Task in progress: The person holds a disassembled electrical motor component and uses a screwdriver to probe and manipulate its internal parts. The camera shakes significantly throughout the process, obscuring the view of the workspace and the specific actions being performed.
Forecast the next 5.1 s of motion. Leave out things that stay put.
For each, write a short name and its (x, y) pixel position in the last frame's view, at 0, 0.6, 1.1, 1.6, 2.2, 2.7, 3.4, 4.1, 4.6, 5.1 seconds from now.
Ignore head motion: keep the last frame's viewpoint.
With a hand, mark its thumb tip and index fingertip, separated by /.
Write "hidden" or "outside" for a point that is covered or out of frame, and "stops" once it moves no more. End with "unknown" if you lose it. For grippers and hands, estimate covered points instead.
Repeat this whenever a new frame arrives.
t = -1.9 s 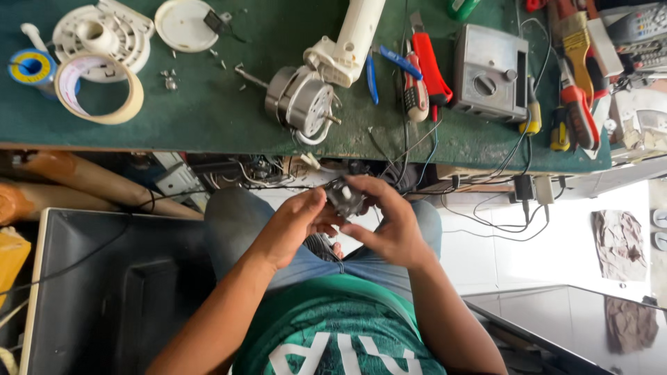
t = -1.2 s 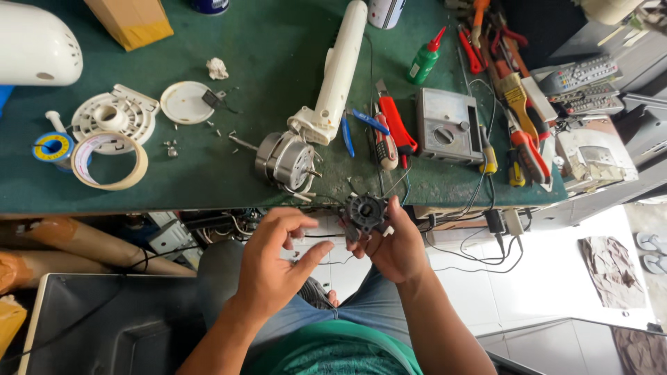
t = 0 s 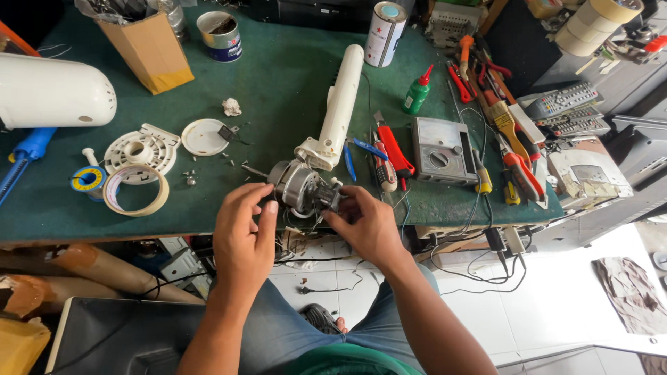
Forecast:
left hand: (270, 201)/(269, 187) (230, 188)/(227, 183) (232, 181)/(231, 171) (250, 188)/(252, 168) (274, 203)/(257, 170) (281, 204)/(255, 169) (281, 202)/(254, 169) (211, 187)/(213, 174) (256, 176)/(252, 169) (226, 175)/(222, 175)
right hand: (324, 217)/(339, 193) (320, 211)/(337, 189) (323, 210)/(334, 192) (317, 211)/(329, 193) (317, 211)/(328, 196) (318, 211)/(331, 194) (319, 213)/(331, 198) (317, 213)/(328, 197) (325, 208)/(332, 191) (460, 169)/(466, 156)

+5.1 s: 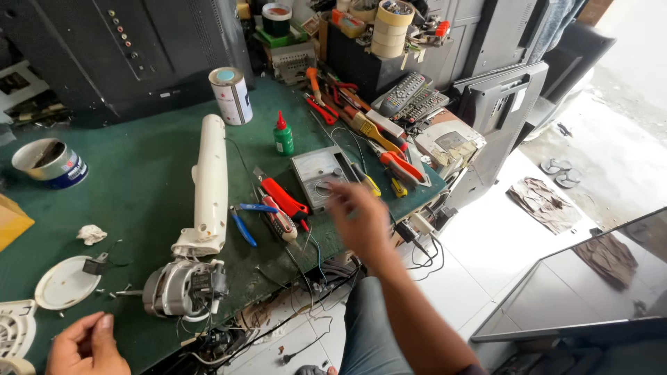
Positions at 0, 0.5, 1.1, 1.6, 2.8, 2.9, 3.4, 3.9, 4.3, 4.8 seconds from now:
long screwdriver with yellow and black handle: (350, 162) (350, 162) (354, 164) (404, 168) (388, 335) (391, 335) (395, 334) (421, 317) (406, 301) (362, 283)
left hand: (106, 314)/(102, 316) (113, 317)/(106, 318) (110, 321)/(104, 319) (92, 345)/(82, 338) (232, 362)/(240, 364) (242, 361)/(249, 361) (244, 366)/(248, 364) (266, 345)/(275, 341) (260, 341)/(262, 325) (223, 340)/(155, 333)
right hand: (331, 200)/(329, 188) (364, 192)/(360, 181) (365, 195)/(370, 178) (427, 250)/(444, 232) (428, 360)/(416, 336) (429, 356)/(418, 336) (436, 354)/(420, 331) (410, 335)/(411, 328) (391, 313)/(393, 306) (343, 300)/(348, 294)

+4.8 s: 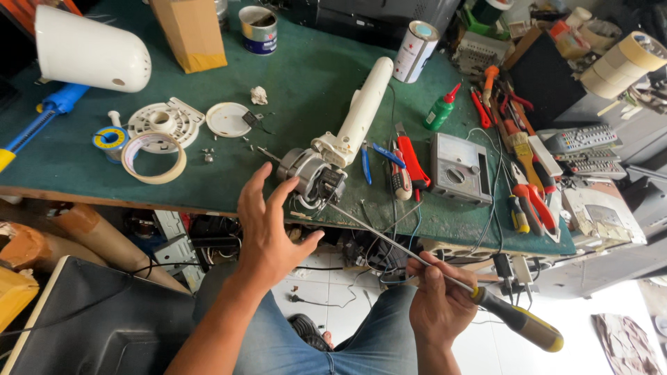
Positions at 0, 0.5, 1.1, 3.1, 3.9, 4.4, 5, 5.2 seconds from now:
long screwdriver with yellow and black handle: (443, 273) (437, 271) (440, 273) (434, 282) (423, 285) (418, 291) (417, 294) (438, 320)
left hand: (321, 230)/(295, 184) (325, 208)/(302, 168) (322, 205)/(299, 168) (336, 256)/(330, 255) (306, 201)/(294, 157) (305, 207)/(296, 162) (306, 207)/(294, 163) (256, 176)/(251, 158)
right hand: (434, 270)/(442, 268) (423, 264)/(431, 261) (424, 263)/(425, 256) (506, 344)/(510, 313) (463, 333)/(469, 307) (451, 329)/(451, 309) (454, 331)/(448, 315) (476, 353)/(468, 339)

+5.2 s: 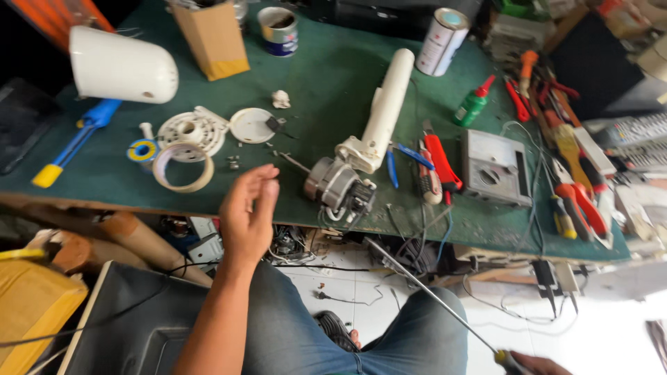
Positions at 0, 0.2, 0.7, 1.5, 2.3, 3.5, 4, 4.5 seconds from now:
black plastic gearbox: (360, 197) (360, 197) (360, 197) (360, 197) (360, 197) (311, 168) stops
silver fan motor: (331, 182) (331, 182) (331, 182) (331, 182) (331, 182) (304, 172) stops
long screwdriver with yellow and black handle: (469, 328) (463, 333) (448, 344) (404, 356) outside (401, 222) (376, 186) (382, 182)
left hand: (276, 186)/(271, 166) (255, 158)/(257, 146) (275, 169)/(271, 167) (322, 291)/(320, 286) (370, 295)/(358, 257) (326, 177)/(294, 139) (329, 183)/(295, 145) (329, 188)/(299, 148)

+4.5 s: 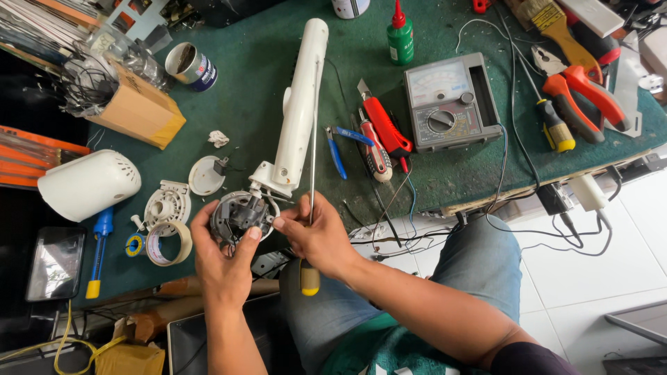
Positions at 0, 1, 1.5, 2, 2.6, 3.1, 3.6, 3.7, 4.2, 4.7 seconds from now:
long screwdriver with yellow and black handle: (312, 193) (300, 183) (377, 187) (522, 246) (448, 222) (413, 229) (387, 201) (381, 211) (388, 190) (371, 208)
left hand: (254, 231)/(217, 204) (281, 228)/(229, 203) (274, 227)/(222, 203) (274, 227)/(222, 210) (276, 229)/(223, 211) (276, 229)/(223, 211) (275, 231)/(218, 210) (274, 231)/(218, 210) (277, 235)/(218, 208) (276, 236)/(216, 208)
right hand: (277, 220)/(307, 213) (274, 222)/(291, 211) (383, 209)/(381, 155) (506, 254)/(486, 220) (388, 224)/(372, 216) (343, 237)/(336, 223) (333, 224)/(315, 193) (328, 222)/(314, 203) (324, 213)/(320, 191) (316, 222)/(324, 212)

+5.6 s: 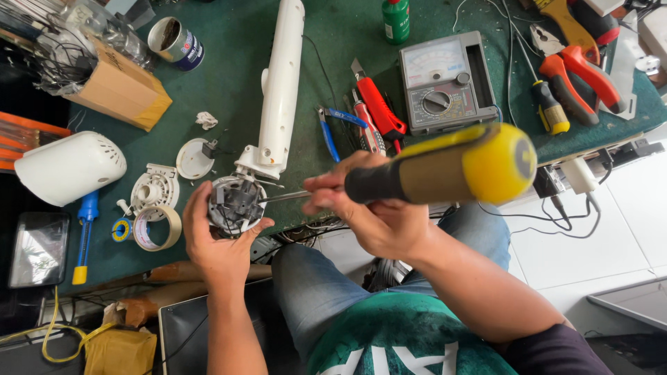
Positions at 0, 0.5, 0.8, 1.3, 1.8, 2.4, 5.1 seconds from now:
black plastic gearbox: (239, 201) (267, 208) (268, 214) (279, 207) (256, 209) (276, 212) (289, 195)
silver fan motor: (236, 205) (250, 210) (243, 215) (249, 207) (241, 203) (251, 203) (260, 194)
long screwdriver with yellow and black handle: (370, 184) (426, 207) (425, 205) (439, 207) (414, 242) (430, 231) hidden
left hand: (269, 219)/(207, 189) (286, 221)/(235, 196) (278, 245)/(224, 203) (267, 227)/(222, 198) (240, 224)/(216, 191) (260, 226)/(225, 193) (211, 210)/(208, 202)
right hand: (326, 196)/(323, 197) (440, 221)/(449, 173) (499, 210)/(476, 191) (534, 223)/(521, 199) (488, 297)/(484, 245) (480, 261)/(477, 227) unknown

